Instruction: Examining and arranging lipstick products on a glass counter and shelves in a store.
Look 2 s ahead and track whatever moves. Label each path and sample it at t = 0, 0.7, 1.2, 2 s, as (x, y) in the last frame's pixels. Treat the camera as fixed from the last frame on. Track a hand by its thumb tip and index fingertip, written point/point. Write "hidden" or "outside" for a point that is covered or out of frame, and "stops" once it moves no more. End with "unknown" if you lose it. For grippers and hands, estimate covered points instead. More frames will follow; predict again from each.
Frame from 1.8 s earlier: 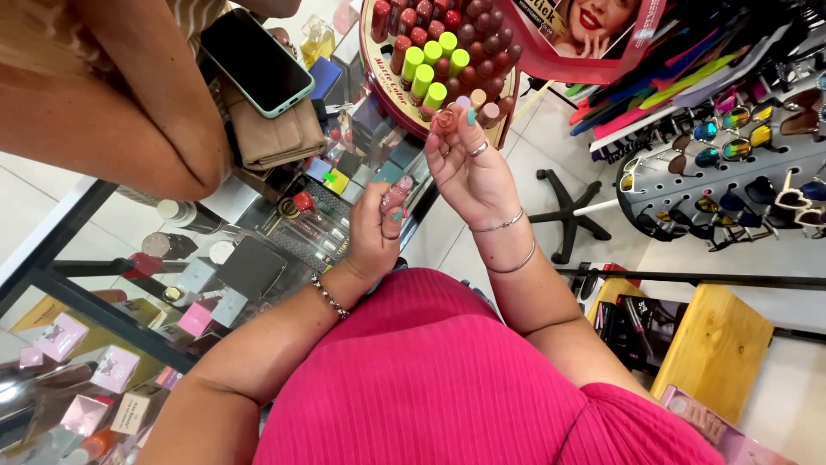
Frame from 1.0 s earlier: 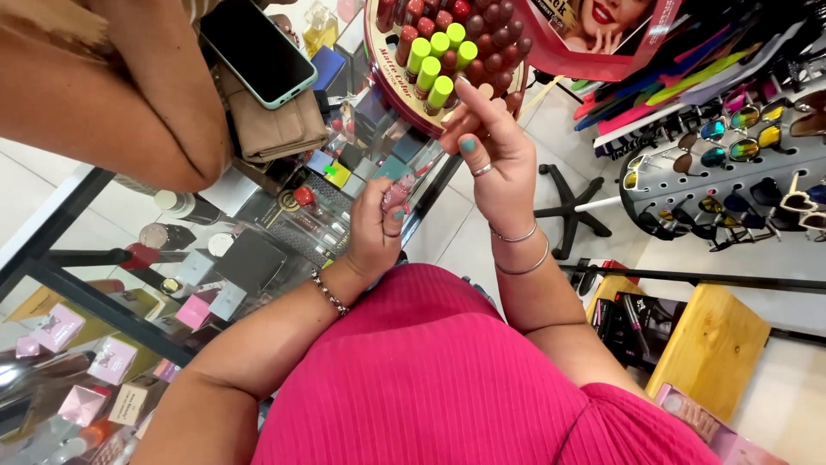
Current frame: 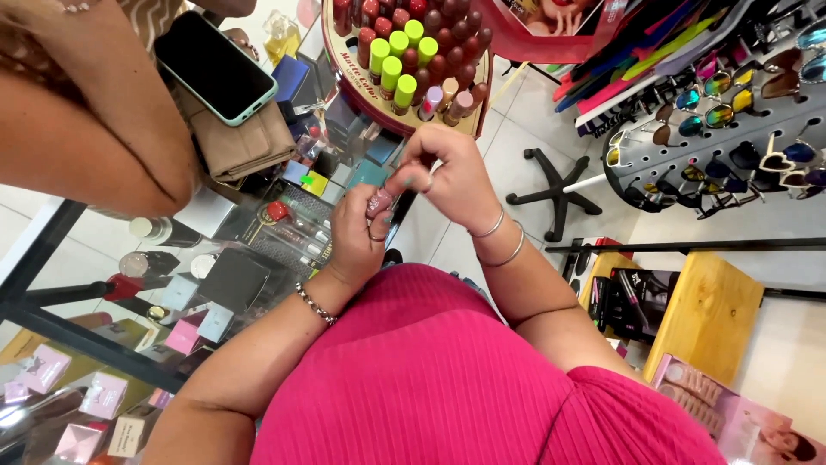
right hand: (387, 182)/(399, 166) (385, 182)/(387, 149) (427, 127)/(420, 82) (392, 179)/(371, 160)

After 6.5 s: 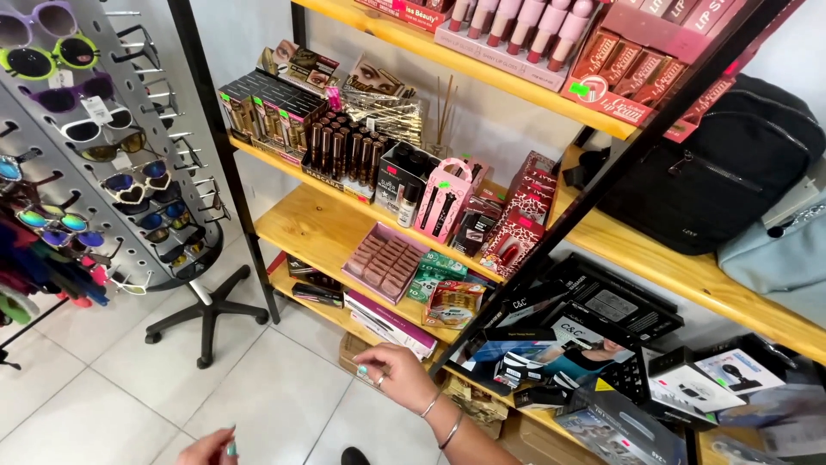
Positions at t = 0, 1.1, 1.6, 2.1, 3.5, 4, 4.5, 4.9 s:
right hand: (367, 367)/(355, 361) (460, 329)/(454, 319) (458, 331)/(454, 323) (432, 314)/(426, 307) (477, 270)/(473, 261) (527, 189)/(525, 179) (684, 143)/(717, 122) (680, 117)/(683, 98)

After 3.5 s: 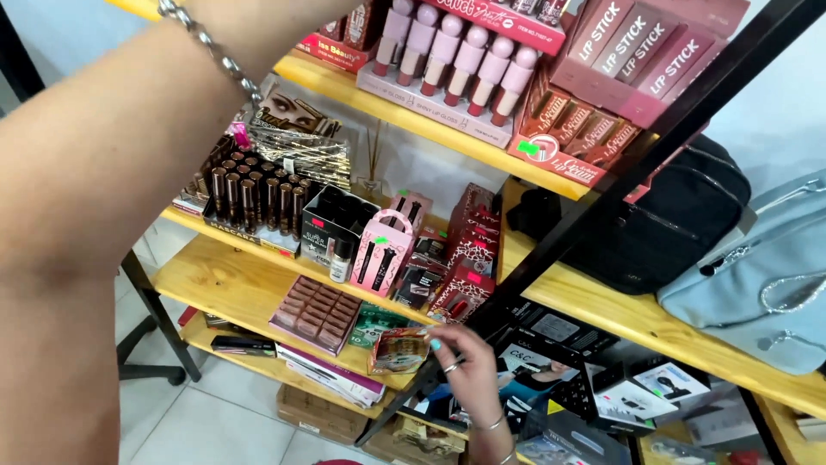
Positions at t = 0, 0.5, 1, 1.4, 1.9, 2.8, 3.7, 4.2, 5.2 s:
mauve Lip Stick Velvet display box: (645, 49) (645, 49) (645, 49) (645, 49) (645, 49) (668, 79) outside (488, 338) hidden
right hand: (434, 343)/(429, 332) (495, 277)/(491, 263) (665, 223)/(699, 201) (645, 181)/(642, 156) (641, 155)/(645, 128) (695, 91)/(707, 69) outside (550, 391)/(560, 332) outside

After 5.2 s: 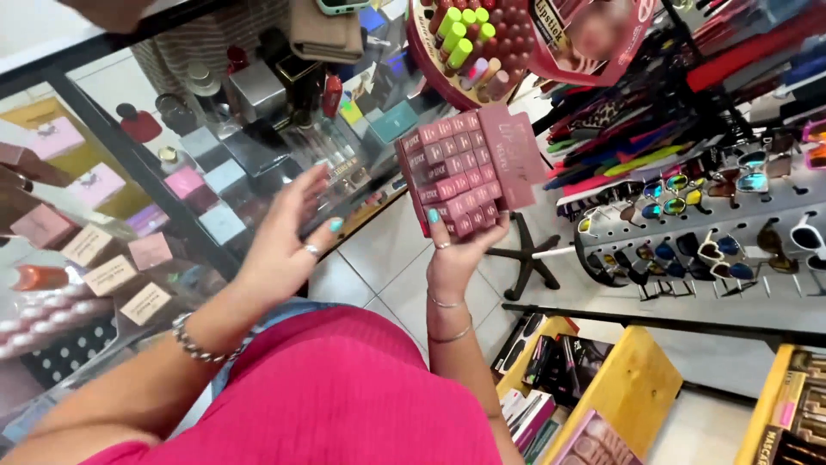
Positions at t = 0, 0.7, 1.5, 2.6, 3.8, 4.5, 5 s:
mauve Lip Stick Velvet display box: (462, 168) (403, 118) (347, 101) stops
red rose-capped lipstick: (330, 96) (325, 82) (323, 178) outside outside outside outside
left hand: (337, 224)/(321, 165) (328, 108)/(336, 67) (323, 200)/(326, 167) (303, 203)/(312, 177) stops
right hand: (431, 211)/(503, 204) (362, 153)/(437, 149) (313, 198)/(320, 171) outside outside outside outside

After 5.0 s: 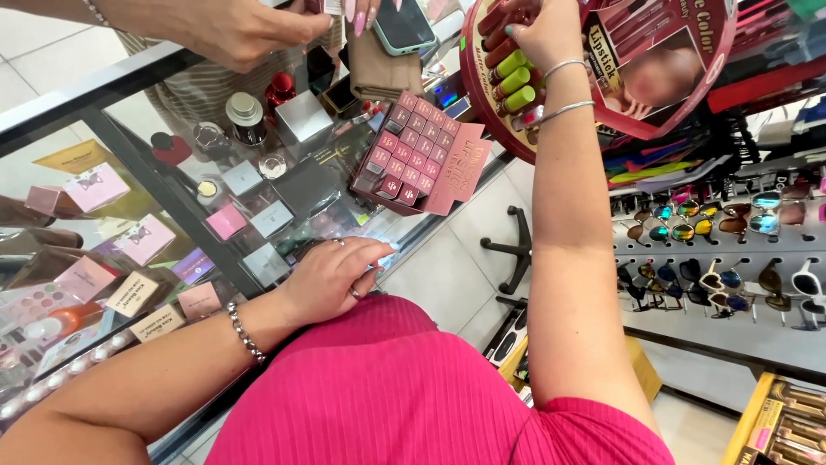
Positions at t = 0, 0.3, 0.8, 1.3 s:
right hand: (510, 26)/(506, 9) (519, 27)/(512, 9) (518, 13)/(511, 12) (519, 26)/(498, 24)

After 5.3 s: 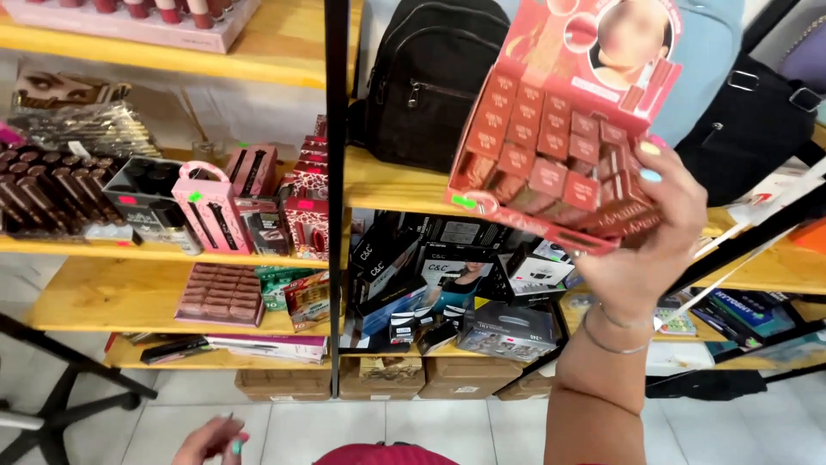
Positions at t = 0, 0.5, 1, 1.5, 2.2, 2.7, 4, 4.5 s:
coral Lip Cream display box: (561, 142) (290, 336) outside outside outside outside outside outside
left hand: (233, 439)/(227, 416) outside/(303, 387) outside outside unknown
right hand: (550, 214)/(647, 179) (348, 403)/(385, 343) outside outside outside outside outside outside

